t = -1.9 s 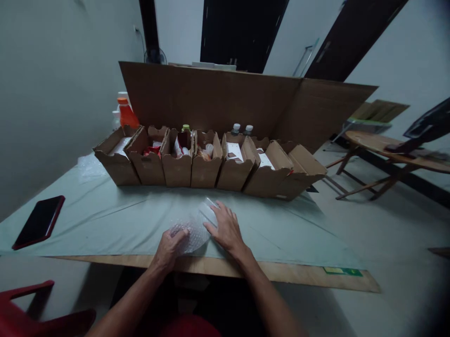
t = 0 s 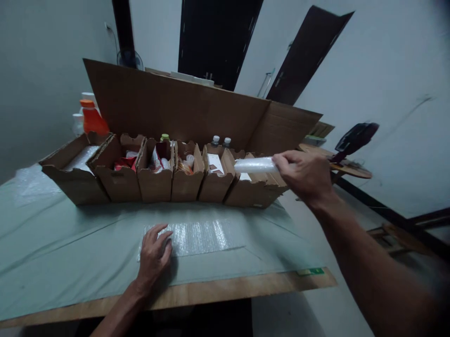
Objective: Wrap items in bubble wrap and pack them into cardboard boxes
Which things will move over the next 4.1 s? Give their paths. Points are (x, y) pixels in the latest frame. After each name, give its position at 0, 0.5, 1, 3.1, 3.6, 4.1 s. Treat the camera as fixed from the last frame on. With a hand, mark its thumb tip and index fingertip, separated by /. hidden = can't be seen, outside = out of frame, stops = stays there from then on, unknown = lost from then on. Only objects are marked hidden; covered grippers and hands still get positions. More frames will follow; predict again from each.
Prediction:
bubble wrap sheet: hidden (170, 243) (192, 236) (198, 234) (198, 234) hidden
bubble wrap sheet: hidden hidden hidden hidden (222, 176) (176, 234)
left hand: (172, 241)/(175, 235) (177, 244)/(175, 243) (182, 236)/(188, 236) (201, 253)/(202, 242) (189, 233)/(195, 221) (164, 236)/(158, 220)

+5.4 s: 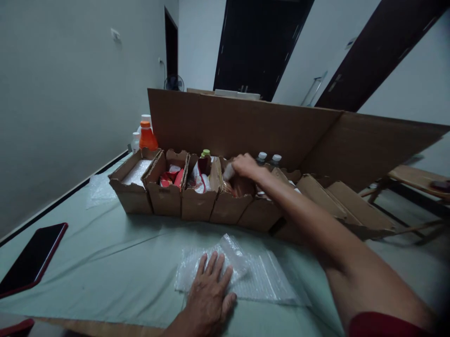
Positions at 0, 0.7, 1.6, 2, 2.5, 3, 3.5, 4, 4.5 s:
bubble wrap sheet: (229, 171) (228, 276) (223, 272) hidden hidden hidden hidden hidden hidden
bubble wrap sheet: (205, 182) (205, 182) (206, 160) (202, 273) (225, 264) (225, 264) hidden hidden hidden
bubble wrap sheet: (174, 169) (174, 169) (174, 169) (174, 169) (174, 169) (169, 159) (227, 271) (219, 263) (208, 267)
bubble wrap sheet: (138, 171) (138, 171) (138, 171) (138, 171) (138, 171) (138, 171) (138, 171) (138, 171) (146, 165)
left hand: (233, 294)/(234, 267) (212, 288)/(221, 273) (218, 290)/(225, 280) (199, 291)/(200, 274) (210, 285)/(215, 270) (214, 283)/(215, 267) (217, 286)/(225, 269) (213, 282)/(221, 267) (149, 167)/(146, 164)
right hand: (234, 166)/(235, 165) (256, 294)/(244, 285) (213, 153)/(213, 156) (212, 269)/(210, 274) (182, 166)/(181, 170) (175, 150)/(174, 152) (248, 291)/(234, 284) (231, 266)/(220, 259) (228, 263)/(220, 257)

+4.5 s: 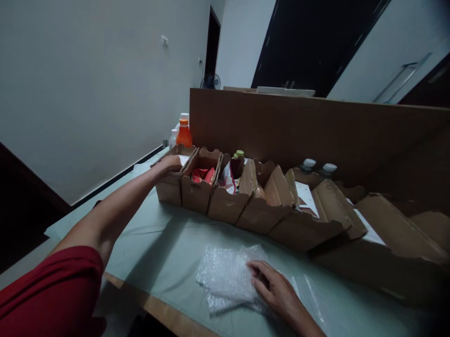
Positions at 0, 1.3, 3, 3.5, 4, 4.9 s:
bubble wrap sheet: (181, 162) (237, 273) hidden (143, 184) stops
left hand: (184, 164)/(181, 161) (242, 267)/(243, 248) unknown
right hand: (255, 277)/(246, 267) (254, 294)/(248, 286) unknown

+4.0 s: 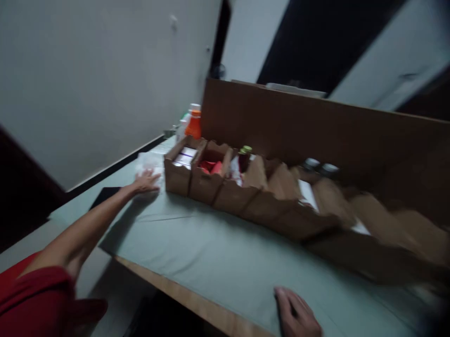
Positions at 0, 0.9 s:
left hand: (157, 185)/(157, 174) (191, 258)/(192, 242)
right hand: (279, 294)/(272, 294) (295, 303)/(286, 305)

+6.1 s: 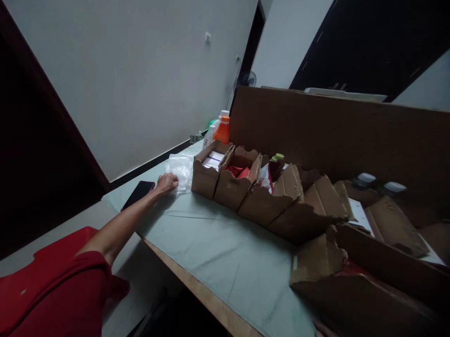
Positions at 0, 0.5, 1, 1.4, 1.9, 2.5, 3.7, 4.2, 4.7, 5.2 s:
bubble wrap sheet: (179, 174) (178, 163) (295, 332) outside outside outside outside outside (289, 320) (280, 314)
cardboard box with red snack packets: (366, 286) (366, 286) (366, 286) (366, 286) (375, 304) outside stops
left hand: (181, 180)/(179, 177) (175, 152)/(174, 156) (293, 278)/(244, 250) (233, 269)/(221, 264) (331, 316)/(326, 269) (287, 297)/(299, 279) (247, 253)/(250, 251) outside (250, 319)/(260, 286) (249, 325)/(258, 303)

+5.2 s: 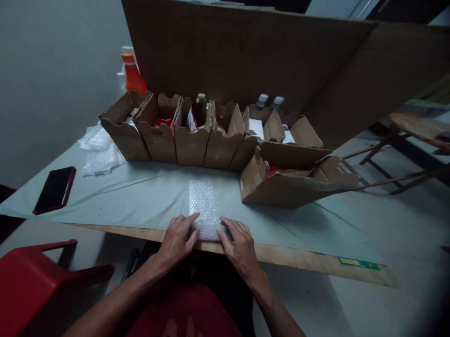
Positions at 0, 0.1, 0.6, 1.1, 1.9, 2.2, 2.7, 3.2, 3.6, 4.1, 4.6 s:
bubble wrap sheet: (205, 212) (205, 211) (203, 209) (202, 213) (235, 244) (295, 253) (296, 174) (288, 177) (276, 181) (287, 179) (259, 187)
cardboard box with red snack packets: (293, 176) (293, 176) (293, 176) (293, 176) (293, 176) (293, 176) (296, 187) (295, 187) (297, 184) (299, 179) (279, 192)
left hand: (194, 230)/(199, 214) (194, 226)/(199, 212) (191, 219)/(195, 207) (192, 215)/(194, 203) (222, 247)/(226, 216) (270, 191)/(283, 173) (272, 194)/(285, 197) (272, 194)/(285, 196) (272, 194)/(284, 195) (256, 196)/(259, 170) unknown
right hand: (221, 231)/(217, 222) (219, 232)/(217, 221) (213, 232)/(210, 218) (211, 225)/(208, 214) (236, 245)/(233, 235) (300, 249)/(292, 240) (308, 175)/(300, 172) (298, 173)/(295, 176) (278, 178)/(274, 180) (363, 184)/(356, 182) (299, 211)/(301, 208)

